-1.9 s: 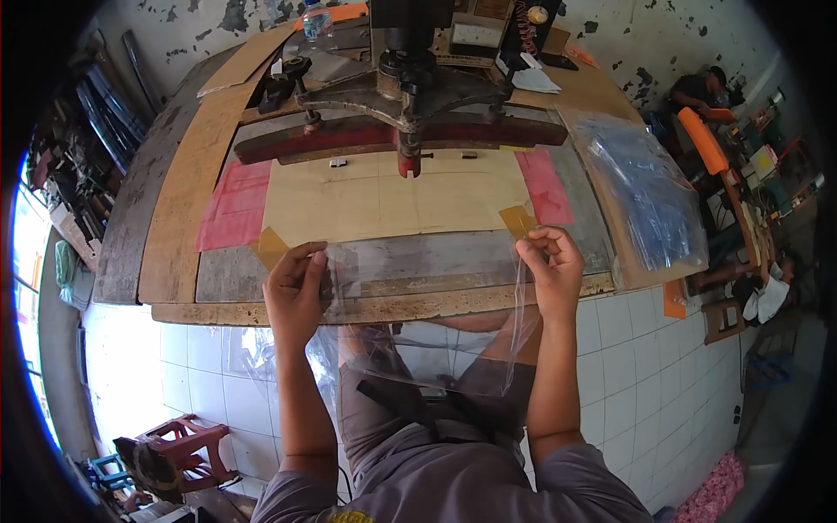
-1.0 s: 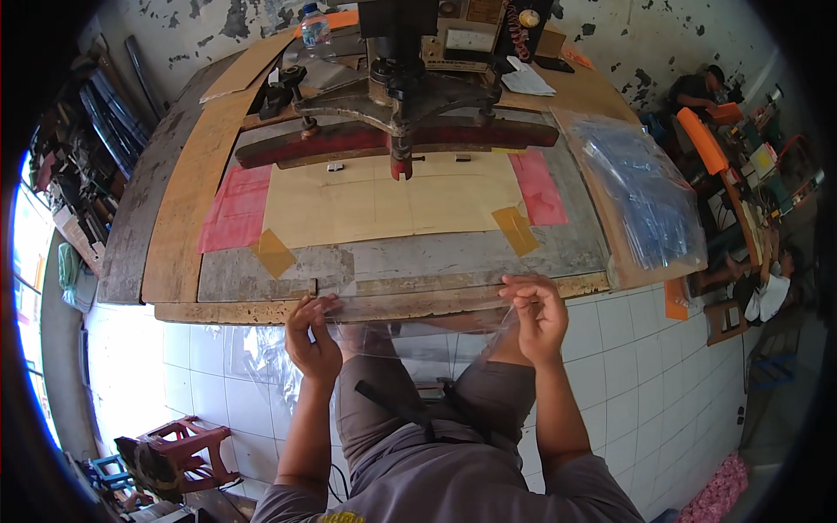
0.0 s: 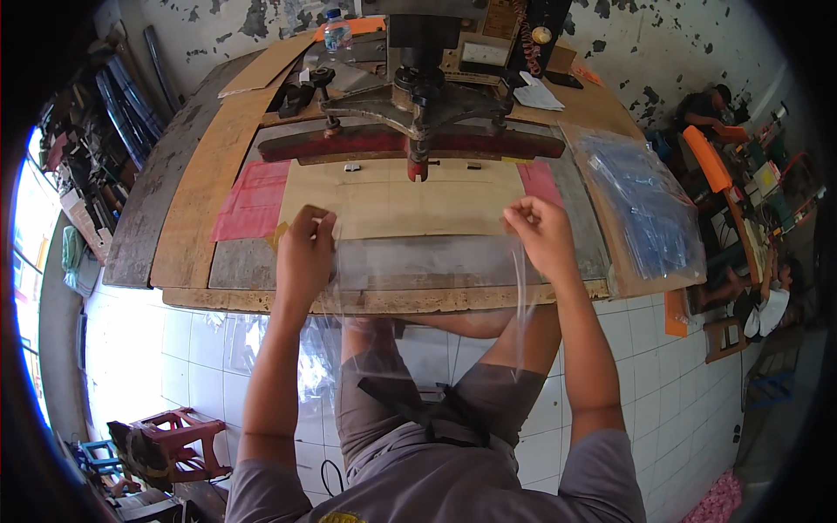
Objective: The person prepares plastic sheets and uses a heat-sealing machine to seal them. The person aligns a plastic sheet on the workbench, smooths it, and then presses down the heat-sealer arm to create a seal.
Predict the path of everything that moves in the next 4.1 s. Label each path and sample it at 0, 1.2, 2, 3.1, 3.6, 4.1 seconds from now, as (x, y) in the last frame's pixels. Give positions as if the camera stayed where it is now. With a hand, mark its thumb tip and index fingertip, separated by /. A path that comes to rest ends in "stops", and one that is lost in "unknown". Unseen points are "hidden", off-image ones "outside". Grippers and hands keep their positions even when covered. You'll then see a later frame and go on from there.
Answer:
clear plastic sheet: (429, 303) (421, 272) (419, 267) (427, 264) stops
left hand: (329, 218)/(327, 223) (335, 201)/(334, 197) (329, 213)/(321, 204) (334, 202)/(330, 202) stops
right hand: (507, 212)/(509, 214) (483, 196)/(486, 194) (491, 199)/(487, 193) (493, 195)/(492, 188) stops

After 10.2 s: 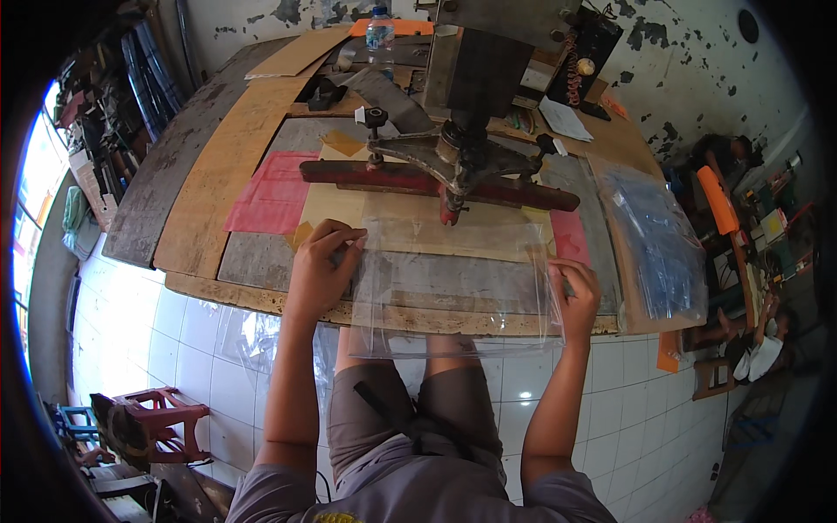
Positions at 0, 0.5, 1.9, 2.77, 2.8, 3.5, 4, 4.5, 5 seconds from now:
clear plastic sheet: (455, 277) (454, 273) (470, 307) (458, 305) (460, 305) (467, 313) (463, 312) (460, 316) (460, 323)
left hand: (359, 244)/(362, 234) (362, 245)/(363, 233) (382, 273)/(369, 223) (370, 258)/(357, 226) (369, 258)/(357, 227) (369, 263)/(358, 226) (370, 267)/(357, 217) (367, 275)/(365, 256) (370, 280)/(368, 263)
right hand: (554, 269)/(555, 266) (553, 267)/(555, 261) (573, 284)/(582, 266) (561, 284)/(571, 265) (561, 284)/(570, 265) (563, 291)/(578, 266) (564, 287)/(566, 263) (558, 298)/(576, 253) (551, 294)/(575, 270)

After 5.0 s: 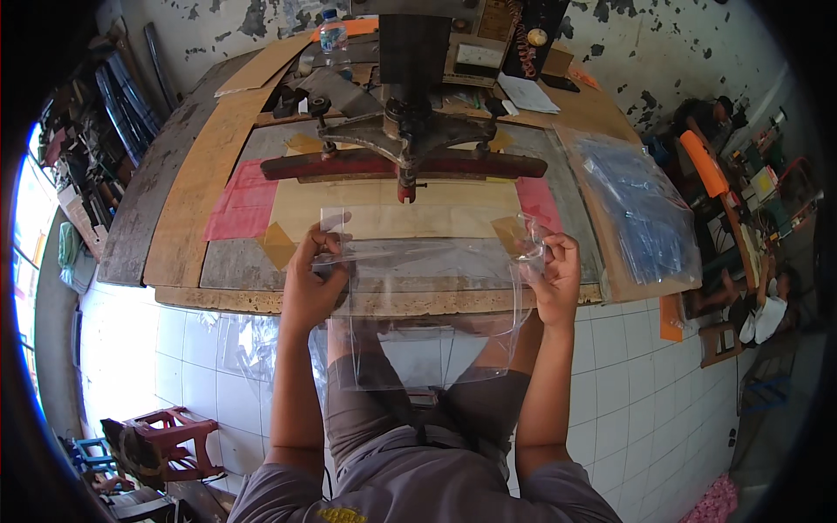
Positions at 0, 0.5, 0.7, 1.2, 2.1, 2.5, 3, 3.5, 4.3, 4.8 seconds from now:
clear plastic sheet: (429, 303) (430, 310) (428, 310) (419, 314) (421, 307) (418, 305) (412, 302) (416, 317) stops
left hand: (337, 270)/(332, 253) (349, 259)/(340, 238) (349, 258)/(342, 236) (351, 257)/(344, 246) (334, 272)/(329, 264) (333, 265)/(329, 265) (325, 243)/(334, 247) (331, 249)/(343, 254) (316, 241)/(345, 260) (320, 243)/(344, 260)
right hand: (523, 266)/(545, 239) (523, 259)/(538, 239) (515, 259)/(525, 244) (509, 274)/(516, 274) (516, 264)/(524, 239) (521, 261)/(528, 236) (519, 262)/(513, 242) (523, 250)/(518, 263) (528, 249)/(521, 254) (527, 250)/(520, 256)

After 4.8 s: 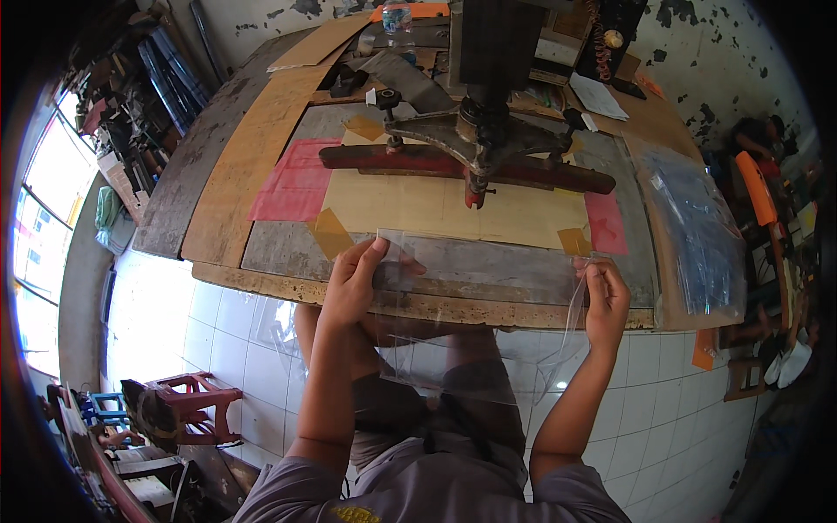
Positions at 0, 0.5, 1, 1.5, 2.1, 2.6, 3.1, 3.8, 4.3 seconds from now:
clear plastic sheet: (473, 320) (475, 304) (472, 309) (473, 308) (475, 308) (469, 307) (470, 304) (467, 311) (467, 301)
left hand: (378, 237)/(402, 257) (389, 265)/(393, 254) (389, 272)/(392, 267) (391, 270)/(391, 267) (391, 271)/(392, 267) (389, 261)/(387, 255) (396, 267)/(397, 261) (395, 273)/(394, 265) (383, 251)/(386, 249)
right hand: (591, 268)/(582, 272) (579, 283)/(585, 262) (566, 292)/(589, 267) (567, 292)/(590, 266) (569, 292)/(589, 266) (648, 321)/(659, 301) (507, 319)/(507, 317) (502, 365)/(500, 365) (629, 368)/(626, 365)

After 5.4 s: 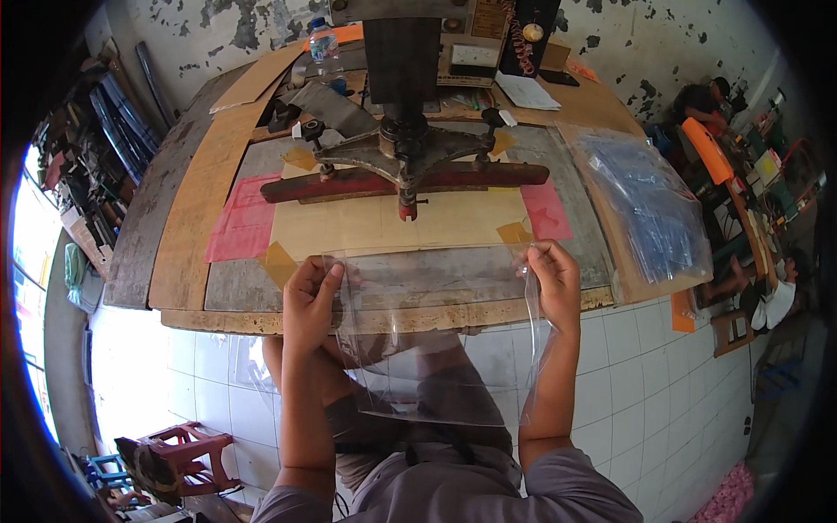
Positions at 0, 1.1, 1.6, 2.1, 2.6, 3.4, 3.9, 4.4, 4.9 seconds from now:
left hand: (338, 267)/(341, 262) (337, 270)/(329, 248) stops
right hand: (532, 250)/(524, 256) (522, 257)/(524, 243) stops

